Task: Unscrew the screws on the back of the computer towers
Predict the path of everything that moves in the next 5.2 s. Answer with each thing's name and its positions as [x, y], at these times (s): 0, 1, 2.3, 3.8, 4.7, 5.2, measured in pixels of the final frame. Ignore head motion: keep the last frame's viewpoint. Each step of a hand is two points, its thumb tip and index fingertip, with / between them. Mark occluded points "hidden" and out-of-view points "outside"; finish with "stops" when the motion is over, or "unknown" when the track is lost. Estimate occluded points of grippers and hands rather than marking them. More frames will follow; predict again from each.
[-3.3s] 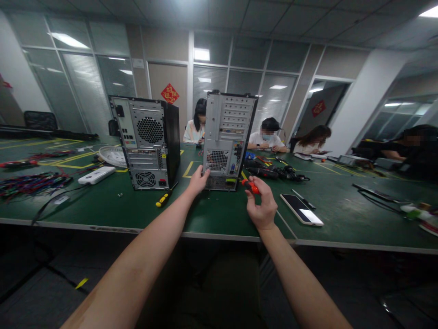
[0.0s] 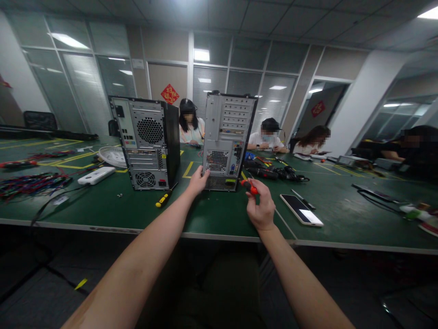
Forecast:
red and black screwdriver: [248, 186] [247, 186] [248, 186] [246, 188] [244, 189] [242, 194]
right hand: [250, 193]/[251, 181] [248, 194]/[249, 181] [248, 193]/[250, 181] [249, 195]/[246, 184] [244, 197]/[244, 182] [240, 200]/[237, 184]

